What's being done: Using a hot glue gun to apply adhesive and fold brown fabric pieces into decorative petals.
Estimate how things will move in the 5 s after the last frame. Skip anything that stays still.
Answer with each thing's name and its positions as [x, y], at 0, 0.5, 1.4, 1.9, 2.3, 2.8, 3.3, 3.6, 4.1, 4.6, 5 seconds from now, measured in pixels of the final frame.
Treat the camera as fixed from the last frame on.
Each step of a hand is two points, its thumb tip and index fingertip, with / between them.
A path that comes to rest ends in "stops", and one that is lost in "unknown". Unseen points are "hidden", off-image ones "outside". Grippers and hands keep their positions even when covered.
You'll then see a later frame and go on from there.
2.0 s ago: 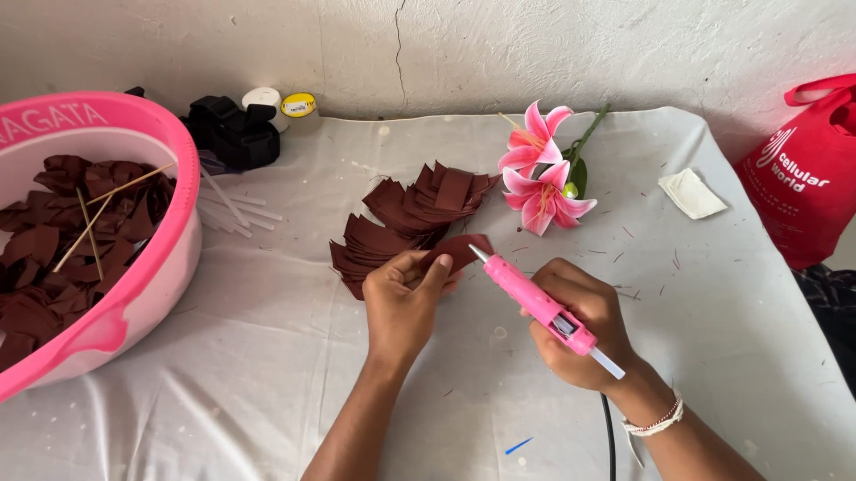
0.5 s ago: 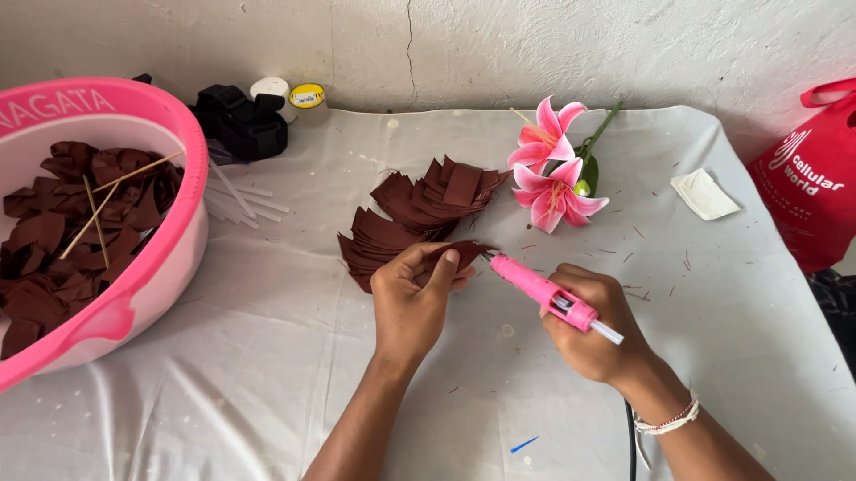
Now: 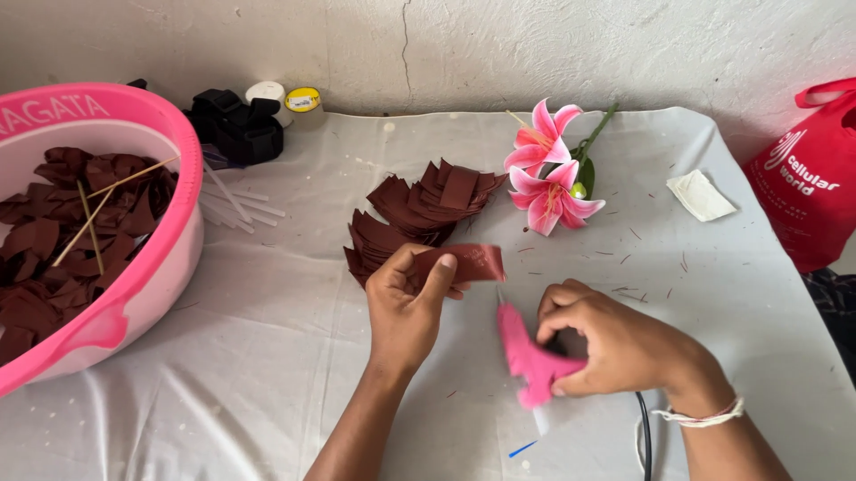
pink hot glue gun: [532, 358] [542, 379] stops
brown fabric piece: [464, 263] [496, 302] [504, 316] [506, 321] [507, 318] [506, 319] [506, 320] [508, 311] [506, 310] [494, 300] [493, 299]
left hand: [448, 256]/[452, 270] [494, 295]/[494, 306] [513, 314]/[511, 320] [518, 321]/[518, 326] [516, 315]/[516, 320] [518, 319]/[515, 324] [522, 323]/[519, 328] [525, 338]/[520, 295] [532, 337]/[517, 276] [516, 321]/[497, 267] [510, 315]/[485, 262]
right hand: [558, 385]/[545, 355] [532, 321]/[530, 299] [535, 321]/[521, 318] [536, 333]/[525, 329] [542, 317]/[524, 316] [539, 329]/[530, 326] [528, 328]/[522, 315] [535, 322]/[540, 270] [532, 314]/[529, 265] [527, 318]/[523, 328] [528, 327]/[524, 336]

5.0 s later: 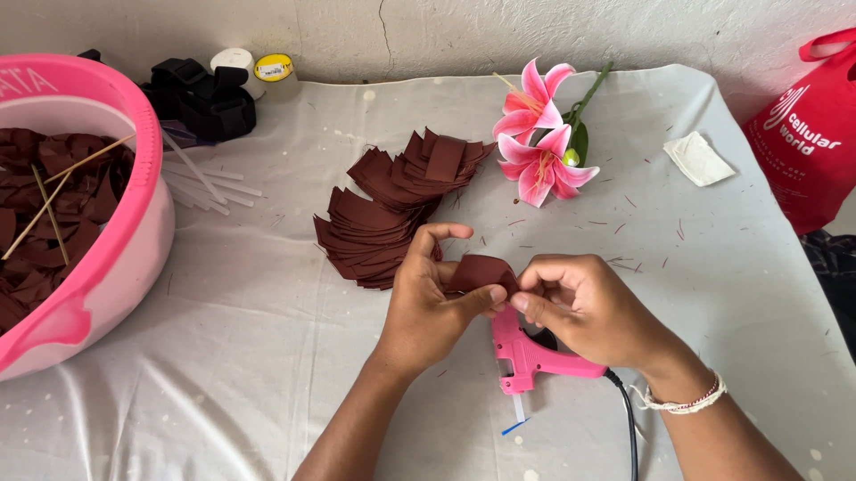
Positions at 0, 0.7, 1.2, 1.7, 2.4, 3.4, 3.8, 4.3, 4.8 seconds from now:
pink hot glue gun: [530, 357] [530, 357] [530, 357] [522, 320] [590, 252] [530, 293] [541, 285] stops
brown fabric piece: [481, 275] [487, 281] [484, 261] [393, 213] [505, 292] [453, 239] [450, 238] stops
left hand: [499, 291]/[472, 236] [505, 311]/[483, 240] [491, 286]/[464, 228] [411, 225]/[413, 227] [516, 337]/[515, 318] [424, 228]/[415, 208] [417, 228]/[403, 211] [420, 229]/[404, 214] [415, 226]/[396, 213]
right hand: [519, 303]/[514, 312] [517, 275]/[521, 315] [540, 263]/[540, 326] [554, 339]/[534, 318] [515, 293]/[558, 267] [520, 303]/[537, 321] [529, 284]/[553, 310] [527, 293]/[549, 316] [530, 291]/[554, 314]

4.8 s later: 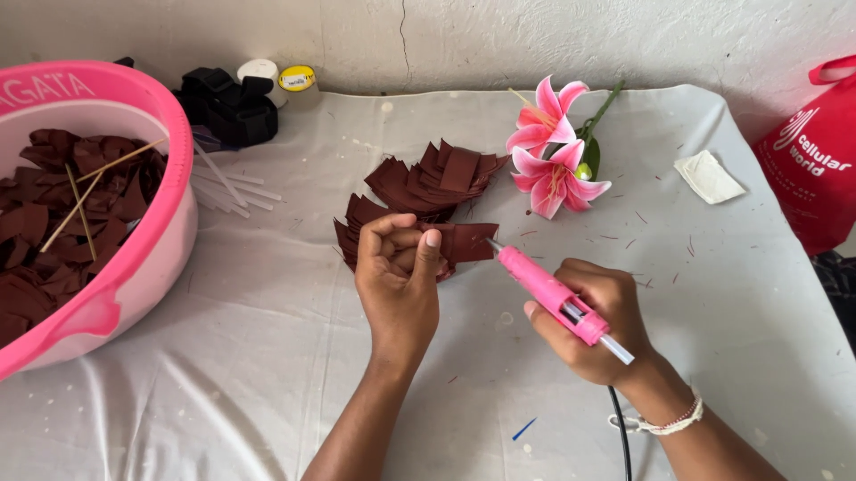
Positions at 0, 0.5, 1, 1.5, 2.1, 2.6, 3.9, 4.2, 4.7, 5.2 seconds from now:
pink hot glue gun: [554, 295] [544, 310] [555, 312] [554, 312] [554, 295] [517, 351] stops
brown fabric piece: [463, 242] [462, 241] [460, 242] [468, 247] [460, 245] [485, 275] [501, 286] [497, 279] [498, 281] [505, 267]
left hand: [430, 234]/[413, 221] [428, 233]/[409, 220] [424, 232]/[403, 222] [440, 238]/[419, 227] [426, 235]/[405, 226] [452, 245]/[461, 257] [482, 255]/[471, 246] [490, 262]/[473, 240] [493, 267]/[476, 241] [518, 294]/[469, 225]
right hand: [541, 301]/[564, 323] [532, 310]/[561, 331] [544, 314]/[573, 335] [532, 314]/[569, 330] [538, 303]/[573, 322] [536, 305]/[543, 283] [530, 300]/[528, 299] [524, 295]/[526, 290] [520, 291]/[526, 289] [532, 280]/[553, 283]

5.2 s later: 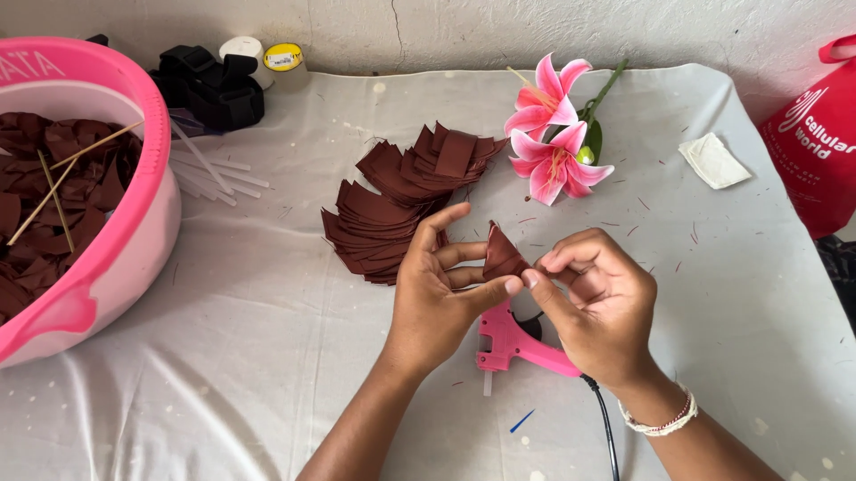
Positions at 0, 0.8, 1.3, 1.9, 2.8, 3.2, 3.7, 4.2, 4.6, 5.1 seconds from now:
brown fabric piece: [504, 257] [505, 258] [509, 255] [506, 247] [494, 243] [524, 303] [519, 315] [491, 306] [484, 299] [479, 299]
left hand: [517, 285]/[467, 212] [502, 285]/[413, 193] [490, 273]/[404, 192] [487, 266]/[401, 198] [457, 252]/[455, 213] [503, 273]/[487, 233] [537, 305]/[540, 289] [512, 296]/[512, 297] [497, 284]/[500, 275] [501, 282]/[511, 284]
right hand: [532, 270]/[554, 273] [531, 280]/[573, 256] [547, 258]/[546, 231] [567, 246]/[550, 244] [550, 251]/[538, 260] [542, 259]/[536, 291] [546, 266]/[535, 288] [532, 272]/[528, 293] [518, 279]/[514, 300] [526, 273]/[516, 303]

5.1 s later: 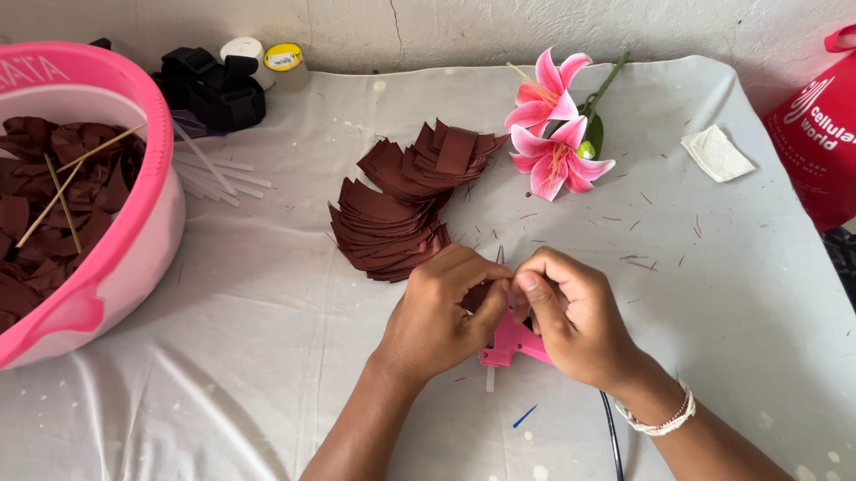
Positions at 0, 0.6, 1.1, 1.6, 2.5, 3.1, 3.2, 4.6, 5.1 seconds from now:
pink hot glue gun: [516, 339] [516, 339] [516, 339] [516, 318] [611, 239] [630, 244] [645, 239] [572, 281] [568, 286]
brown fabric piece: [479, 295] [471, 308] [463, 319] [436, 229] [507, 253] [537, 272] [546, 265] [469, 217] [471, 226]
left hand: [501, 278]/[511, 280] [506, 306]/[519, 303] [489, 302]/[505, 310] [415, 214]/[420, 205] [468, 259]/[498, 239] [510, 289]/[524, 277] [513, 286]/[525, 272] [463, 239]/[464, 243] [470, 245]/[465, 237]
right hand: [526, 269]/[516, 299] [532, 288]/[534, 314] [572, 231]/[573, 251] [549, 338]/[531, 308] [533, 273]/[584, 268] [537, 254]/[586, 268] [559, 243]/[602, 259] [541, 289]/[565, 310] [536, 290]/[570, 315]

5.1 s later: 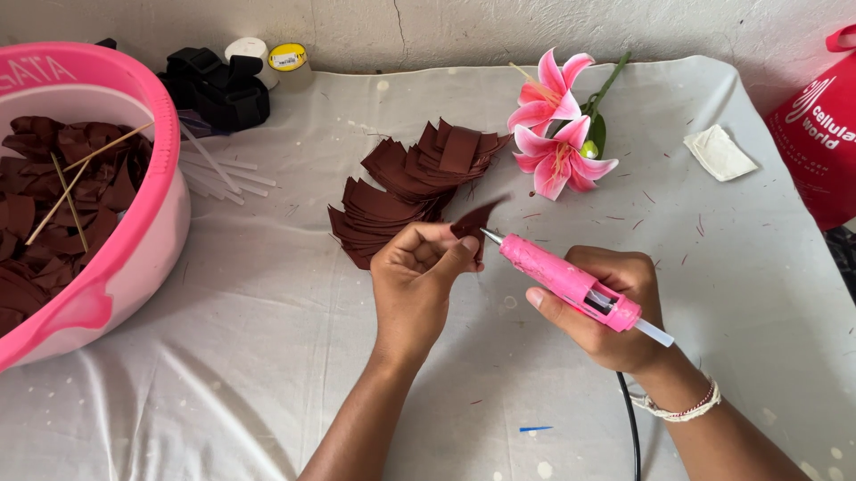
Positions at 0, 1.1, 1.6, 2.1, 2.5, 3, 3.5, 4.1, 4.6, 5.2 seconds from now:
pink hot glue gun: [570, 283] [579, 277] [575, 280] [525, 298] stops
brown fabric piece: [473, 224] [482, 218] [482, 219] [477, 218] [517, 237] [522, 245] [523, 243] [519, 242] [531, 248] [527, 248]
left hand: [472, 243]/[467, 235] [472, 232]/[474, 222] [473, 231]/[476, 223] [463, 235]/[462, 223] [506, 258]/[501, 247] [520, 266]/[513, 269] [523, 275]/[512, 263] [518, 267]/[483, 244] [525, 275]/[475, 221] [511, 265]/[499, 243]
right hand: [537, 287]/[571, 312] [548, 277]/[580, 307] [544, 279]/[583, 309] [551, 323]/[541, 286] [527, 272]/[517, 277] [538, 264]/[541, 263] [537, 264]/[545, 263] [535, 268]/[551, 258] [541, 262]/[570, 238] [616, 222]/[636, 267]

